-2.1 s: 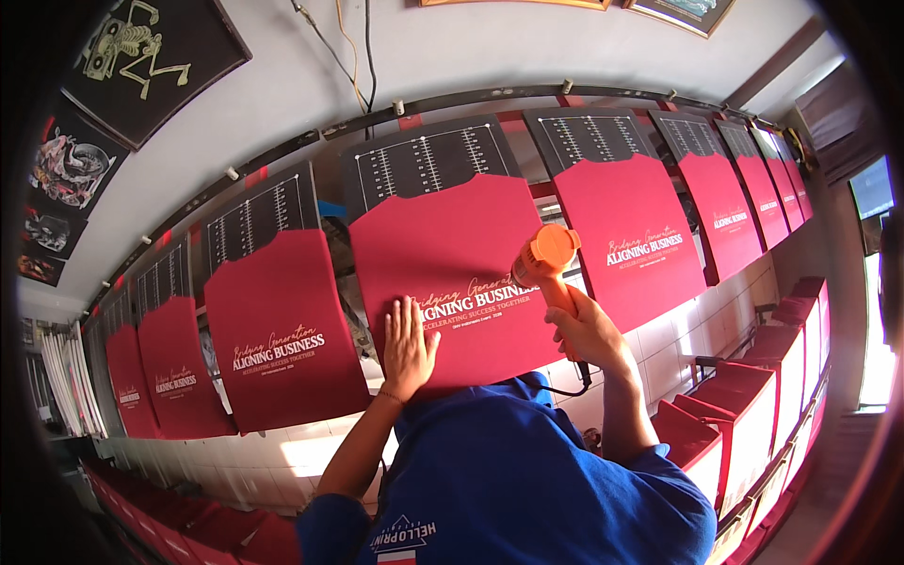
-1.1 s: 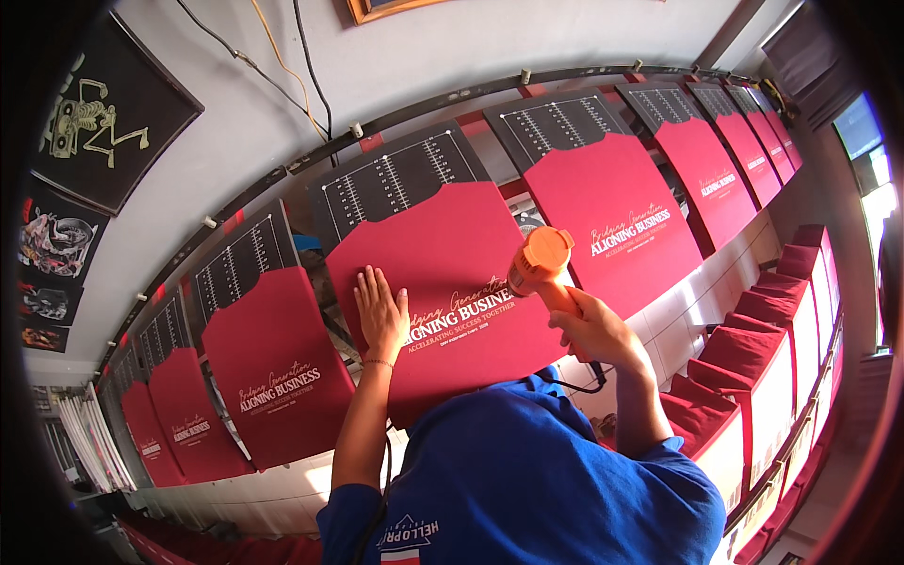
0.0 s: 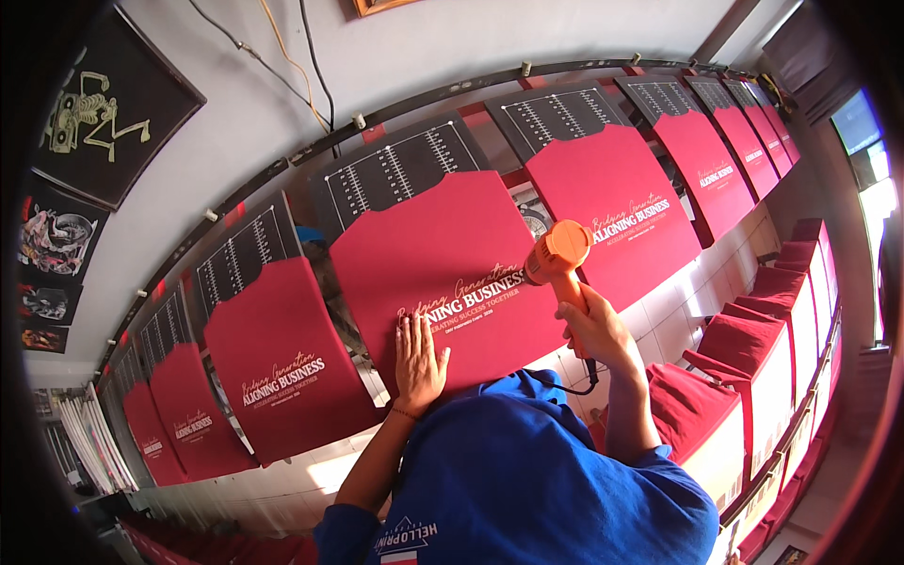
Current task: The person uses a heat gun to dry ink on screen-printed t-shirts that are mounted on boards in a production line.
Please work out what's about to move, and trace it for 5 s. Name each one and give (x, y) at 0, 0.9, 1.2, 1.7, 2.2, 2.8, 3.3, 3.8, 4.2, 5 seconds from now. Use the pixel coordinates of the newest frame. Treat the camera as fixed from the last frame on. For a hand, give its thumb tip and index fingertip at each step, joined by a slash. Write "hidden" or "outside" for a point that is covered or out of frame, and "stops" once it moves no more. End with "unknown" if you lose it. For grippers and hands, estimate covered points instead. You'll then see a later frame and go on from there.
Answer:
orange heat gun: (561, 263) (518, 304) (497, 313) (473, 323) (484, 317) (351, 361) (301, 367) (300, 363) (304, 368) (302, 374)
left hand: (447, 350)/(422, 318) (441, 362)/(419, 329) (439, 363)/(418, 332) (417, 375)/(401, 352) (393, 415)/(397, 409) (335, 426)/(340, 421) (230, 433)/(238, 431) (233, 439)/(240, 443) stops
right hand: (562, 307)/(562, 307) (519, 351)/(519, 344) (504, 359)/(505, 351) (483, 371)/(485, 362) (492, 364)/(497, 356) (364, 405)/(372, 395) (307, 408)/(318, 404) (308, 402)/(317, 397) (311, 411)/(320, 406) (311, 414)/(319, 411)

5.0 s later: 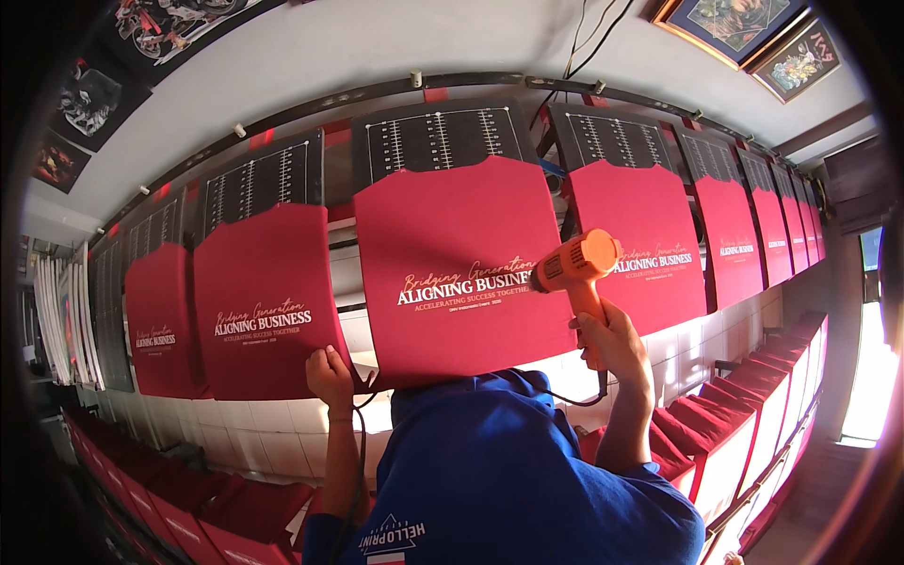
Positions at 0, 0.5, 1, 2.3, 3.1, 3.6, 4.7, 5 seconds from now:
orange heat gun: (579, 271) (561, 271) (554, 267) (530, 267) (513, 267) (498, 271) (478, 279) (471, 276)
right hand: (579, 315)/(576, 316) (566, 316)/(562, 316) (558, 316)/(556, 314) (536, 320)/(536, 312) (518, 317)/(522, 314) (501, 325)/(507, 318) (484, 328)/(490, 323) (474, 328)/(480, 323)

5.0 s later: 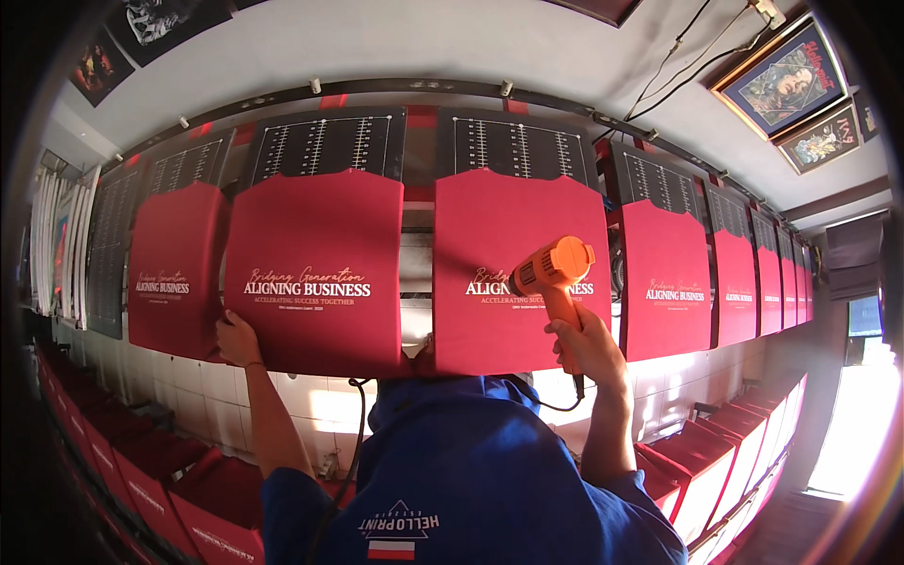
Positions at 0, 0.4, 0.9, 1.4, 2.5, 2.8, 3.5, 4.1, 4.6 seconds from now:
orange heat gun: (555, 277) (548, 274) (538, 274) (526, 275) (509, 272) (504, 275) (508, 265) (556, 294) (557, 296)
left hand: (228, 311)/(224, 322) (229, 311)/(224, 323) (229, 311)/(224, 322) (230, 310)/(226, 322) (230, 310)/(225, 321) (230, 310)/(225, 321) (230, 309)/(222, 317) (231, 310)/(222, 318) (333, 259)/(304, 241)
right hand: (554, 322)/(553, 320) (549, 322)/(548, 317) (541, 323)/(539, 319) (531, 325)/(531, 319) (514, 323)/(518, 320) (513, 325)/(516, 322) (513, 315)/(516, 308) (557, 341)/(559, 336) (560, 344)/(561, 338)

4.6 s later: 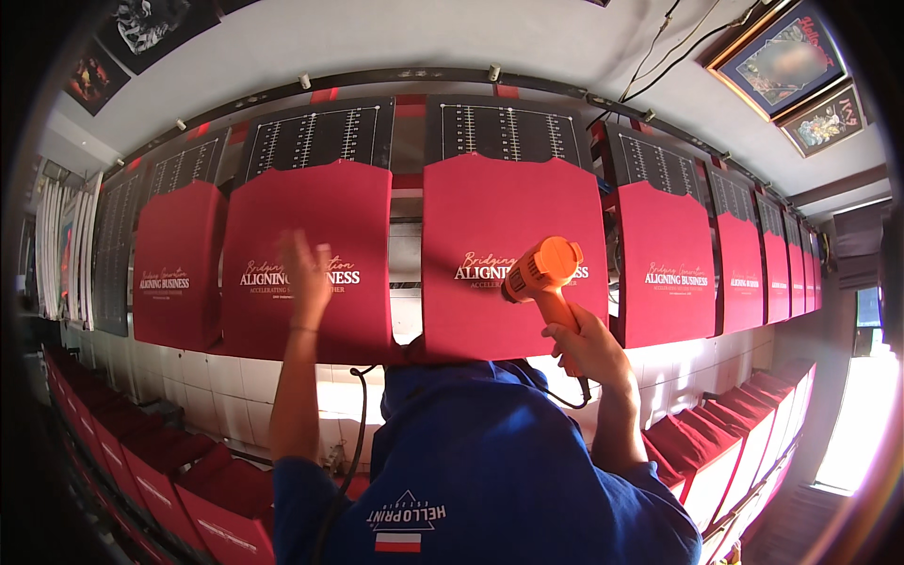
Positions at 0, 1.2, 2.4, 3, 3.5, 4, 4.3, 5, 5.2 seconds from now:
orange heat gun: (545, 278) (586, 283) (386, 264) (358, 264) (363, 264) (364, 263) (365, 271) (350, 266) (344, 267)
left hand: (324, 250)/(296, 233) (487, 307)/(471, 269) (419, 373)/(429, 361) (321, 364)/(340, 353) (254, 287)/(266, 285) (217, 270)/(226, 269) (225, 282)/(243, 288) (224, 289)/(236, 298) (230, 297)/(236, 298)
right hand: (549, 328)/(551, 322) (585, 330)/(586, 325) (408, 328)/(409, 301) (345, 330)/(360, 326) (351, 332)/(364, 325) (349, 331)/(364, 326) (352, 339)/(365, 332) (337, 336)/(348, 329) (332, 336)/(343, 329)

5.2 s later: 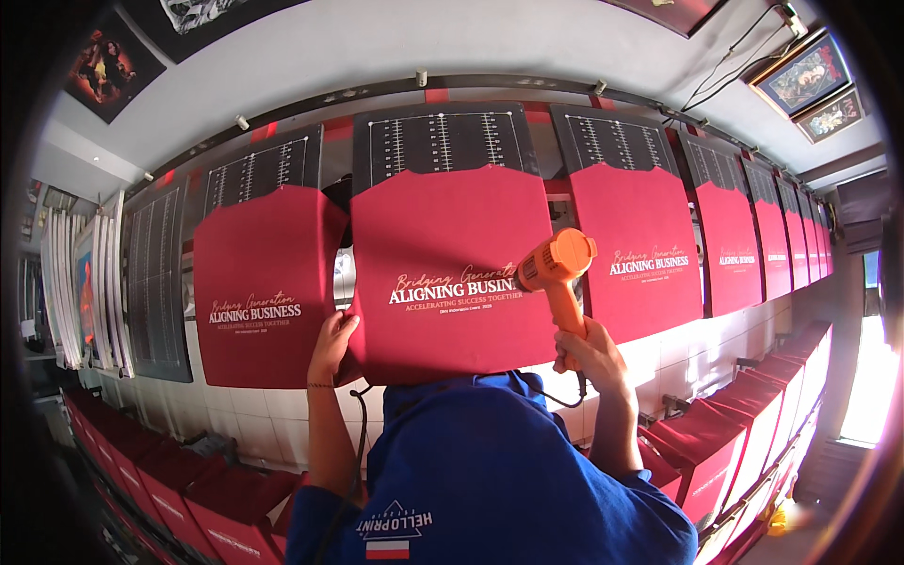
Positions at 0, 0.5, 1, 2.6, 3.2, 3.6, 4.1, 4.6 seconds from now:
orange heat gun: (558, 271) (548, 273) (533, 273) (500, 275) (495, 269) (486, 271) (481, 269) (470, 270)
left hand: (354, 316)/(358, 317) (349, 318)/(340, 325) (346, 313)/(344, 319) (347, 316)/(346, 319) (246, 350)/(236, 354) (246, 351)/(233, 366) stops
right hand: (561, 336)/(556, 329) (550, 337)/(547, 332) (534, 337)/(533, 331) (516, 337)/(521, 345) (510, 335)/(514, 338) (508, 337)/(512, 339) (500, 333)/(505, 336) (495, 336)/(498, 334)

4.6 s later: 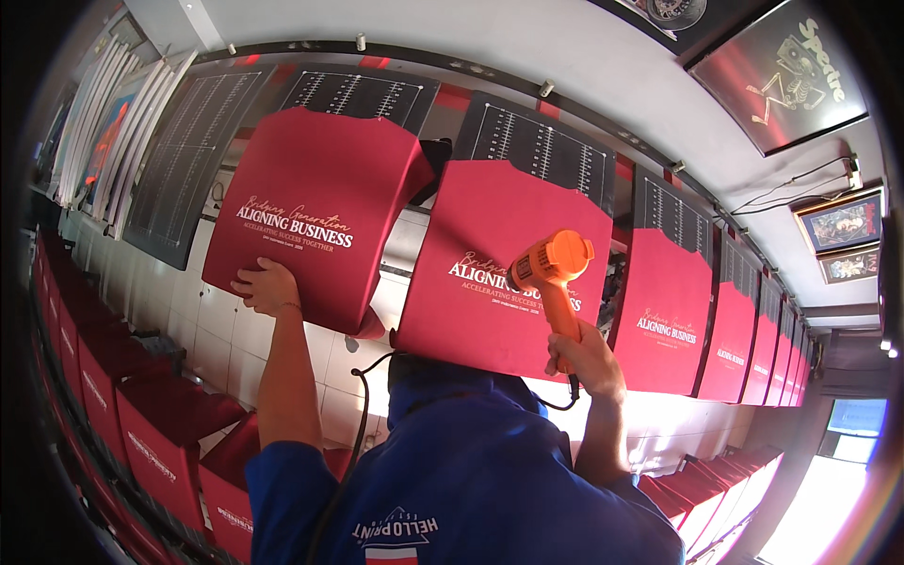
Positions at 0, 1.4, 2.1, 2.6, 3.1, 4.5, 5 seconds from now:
orange heat gun: (552, 270) (528, 260) (515, 253) (507, 249) (495, 246) (541, 290) (542, 290)
right hand: (554, 337)/(552, 337) (534, 329)/(535, 333) (526, 322)/(528, 325) (518, 319)/(521, 321) (509, 319)/(510, 320) (549, 355)/(547, 356) (548, 357)/(547, 356)

